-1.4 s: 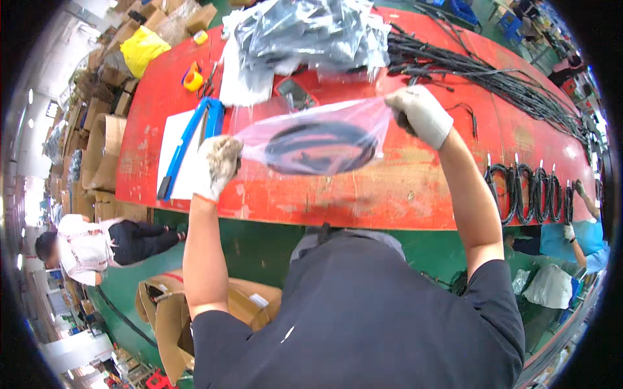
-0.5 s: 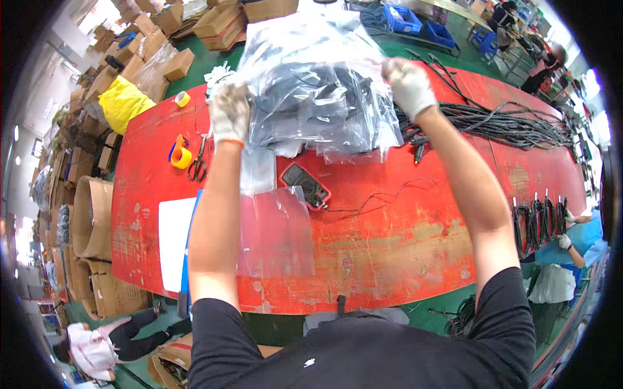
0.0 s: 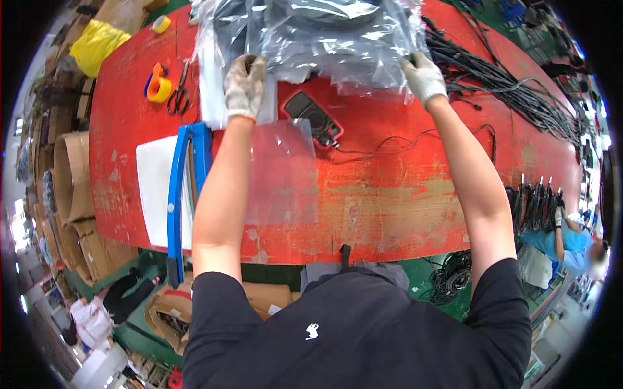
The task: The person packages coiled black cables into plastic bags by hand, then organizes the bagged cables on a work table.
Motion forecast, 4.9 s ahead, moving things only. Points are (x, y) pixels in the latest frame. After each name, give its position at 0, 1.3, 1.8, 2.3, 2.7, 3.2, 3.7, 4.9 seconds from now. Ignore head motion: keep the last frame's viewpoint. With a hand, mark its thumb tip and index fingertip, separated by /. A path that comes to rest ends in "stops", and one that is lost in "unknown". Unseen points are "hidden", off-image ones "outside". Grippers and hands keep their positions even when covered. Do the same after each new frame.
coiled black cable in plastic bag: (331, 19) outside outside outside outside outside outside hidden
empty clear pink plastic bag: (280, 173) (280, 173) (280, 173) (280, 173) (274, 174) (247, 101) (262, 114) (253, 120)
coiled black cable: (537, 207) (537, 207) (537, 207) (537, 207) (537, 207) (537, 207) (537, 207) (525, 199)
left hand: (261, 65)/(260, 69) (326, 50)/(342, 10) (332, 29)/outside (311, 51)/(300, 26) (289, 135)/(285, 113) (218, 64)/(215, 60) (217, 86)/(198, 74) (473, 233)/(459, 213)
right hand: (404, 62)/(408, 61) (407, 150)/(414, 142) (394, 178)/(397, 174) (396, 192)/(398, 187) (395, 214)/(396, 209) (415, 261)/(415, 258) (468, 250)/(475, 249) (528, 202)/(539, 201)

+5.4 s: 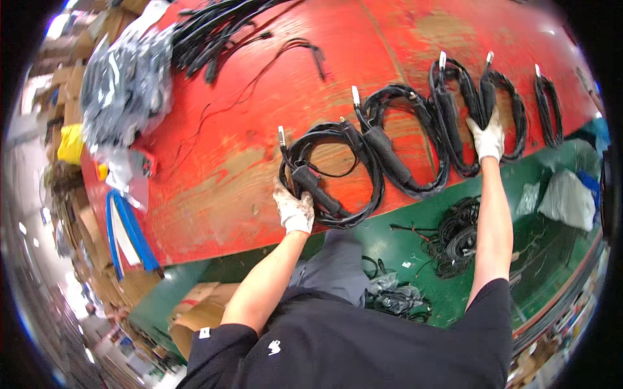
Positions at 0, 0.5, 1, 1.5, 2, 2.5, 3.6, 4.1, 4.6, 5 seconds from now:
coiled black cable: (333, 175) (252, 207) (190, 230) (176, 233) (163, 240) stops
coiled black cable: (404, 139) (298, 181) (214, 216) (193, 222) (186, 227) stops
coiled black cable: (458, 117) (365, 150) (253, 194) (216, 207) stops
coiled black cable: (503, 115) (425, 138) (306, 179) (261, 184) stops
coiled black cable: (548, 112) (548, 112) (548, 112) (548, 112) (548, 112) (547, 104) (376, 149) (365, 154) (374, 153) (374, 153)
red and black multimeter probes: (319, 62) (319, 62) (319, 62) (319, 62) (319, 62) (319, 62) (319, 62) (319, 62) (319, 62) (319, 36)
left hand: (305, 196)/(274, 181) (243, 221)/(217, 212) (183, 241)/(167, 230) (170, 236)/(161, 231) (191, 254)/(177, 254) (221, 222)/(208, 212) (254, 289)/(243, 282) (222, 282)/(217, 278) (226, 294)/(223, 291) (226, 298)/(223, 294)
right hand: (470, 119)/(496, 106) (392, 149)/(422, 126) (282, 195)/(307, 169) (267, 206)/(283, 184) (504, 155)/(522, 155) (535, 123)/(548, 119) (345, 174)/(367, 148) (311, 164)/(326, 136) (326, 57)/(346, 44) (322, 42)/(331, 46)

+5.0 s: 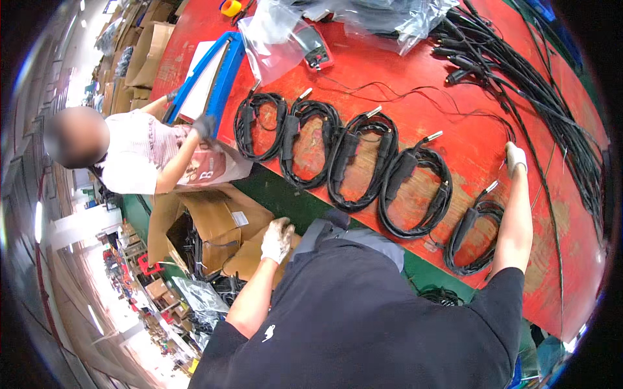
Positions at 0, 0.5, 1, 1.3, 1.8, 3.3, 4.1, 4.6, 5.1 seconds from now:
coiled black cable: (261, 126) (261, 126) (263, 128) (263, 129) (273, 130) (257, 129) (255, 130) (258, 132) (265, 133)
red and black multimeter probes: (511, 142) (412, 167) (363, 142) (354, 120) (360, 90) (296, 113) (292, 112) (294, 118) (308, 127)
left hand: (293, 228)/(289, 222) (278, 153)/(273, 148) (270, 125)/(263, 125) (274, 121)/(267, 120) (281, 120)/(275, 115) (288, 137)/(295, 127) (287, 138)/(292, 126) (288, 142)/(296, 131) (276, 126)/(262, 116)
right hand: (508, 144)/(507, 150) (424, 153)/(416, 159) (366, 138)/(365, 139) (370, 109)/(361, 119) (377, 79)/(378, 79) (293, 104)/(298, 108) (290, 103)/(298, 112) (289, 111)/(295, 115) (315, 116)/(315, 123)

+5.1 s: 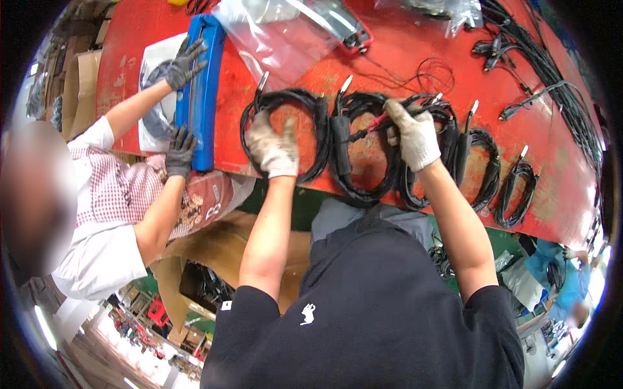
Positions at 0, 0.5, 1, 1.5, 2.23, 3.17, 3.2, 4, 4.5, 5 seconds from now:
red and black multimeter probes: (392, 119) (399, 128) (400, 126) (399, 123) (409, 118) (468, 154) (467, 155) (471, 162) (470, 170) (475, 160)
left hand: (301, 122)/(273, 110) (276, 123)/(249, 115) (279, 124)/(249, 116) (279, 124)/(250, 115) (345, 151)/(345, 140) (378, 114)/(371, 117) (378, 112)/(370, 116) (378, 138)/(373, 129) (381, 116)/(383, 110) (375, 112)/(374, 118)
right hand: (395, 101)/(390, 111) (398, 114)/(395, 118) (399, 112)/(396, 119) (398, 110)/(395, 115) (410, 103)/(404, 111) (473, 144)/(465, 146) (473, 146)/(465, 147) (471, 151)/(465, 154) (474, 161)/(466, 164) (473, 149)/(466, 152)

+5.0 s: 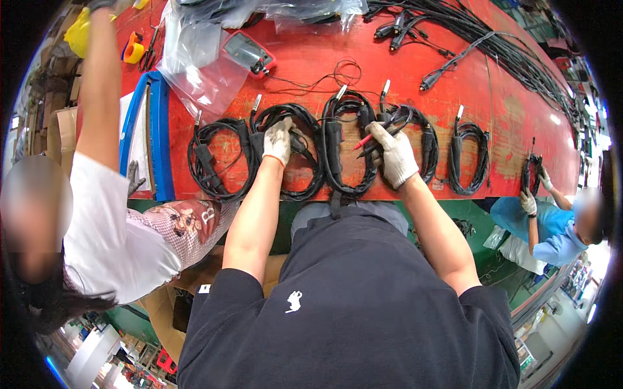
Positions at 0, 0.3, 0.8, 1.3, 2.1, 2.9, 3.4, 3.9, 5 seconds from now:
red and black multimeter probes: (380, 135) (373, 124) (357, 113) (357, 113) (360, 113) (365, 118) (367, 121) (369, 118) (375, 108)
left hand: (286, 123)/(290, 128) (309, 128)/(305, 120) (320, 146)/(324, 137) (320, 145)/(328, 141) (318, 144)/(326, 140) (317, 144)/(315, 132) (276, 143)/(254, 134) (277, 143)/(255, 135) (307, 159)/(302, 153)
right hand: (373, 125)/(369, 130) (372, 112)/(366, 118) (358, 99)/(353, 104) (357, 99)/(352, 105) (361, 96)/(355, 105) (367, 104)/(363, 113) (369, 105)/(366, 112) (374, 102)/(369, 110) (379, 95)/(373, 104)

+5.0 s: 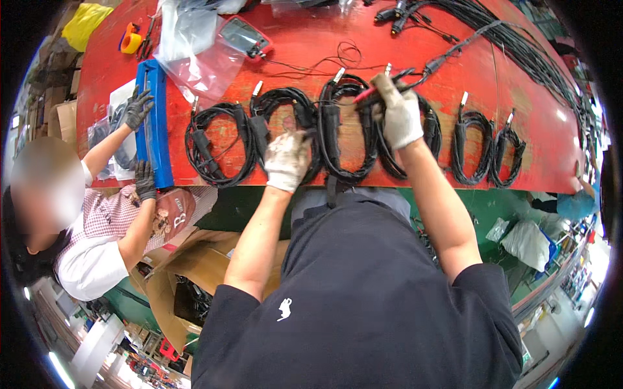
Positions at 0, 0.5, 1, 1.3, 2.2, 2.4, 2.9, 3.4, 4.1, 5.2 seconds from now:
coiled black cable: (348, 127) (348, 127) (348, 127) (348, 127) (348, 127) (348, 127) (348, 127) (345, 127) (350, 128) (358, 121)
red and black multimeter probes: (380, 91) (438, 109) (447, 119) (439, 108) (413, 91) (415, 91) (412, 100) (430, 95) (431, 95) (419, 85)
left hand: (309, 141)/(304, 135) (335, 129)/(326, 119) (300, 94)/(310, 100) (336, 89)/(339, 88) (373, 118)/(377, 114) (376, 118)/(379, 111) (376, 129)/(374, 117) (343, 122)/(318, 104) (349, 113)/(323, 101) (383, 111)/(386, 104)
right hand: (385, 78)/(378, 87) (446, 97)/(436, 103) (452, 107)/(445, 113) (444, 96)/(433, 101) (416, 75)/(409, 83) (416, 77)/(410, 84) (414, 85)/(408, 95) (435, 83)/(428, 89) (438, 81)/(431, 87) (419, 70)/(414, 77)

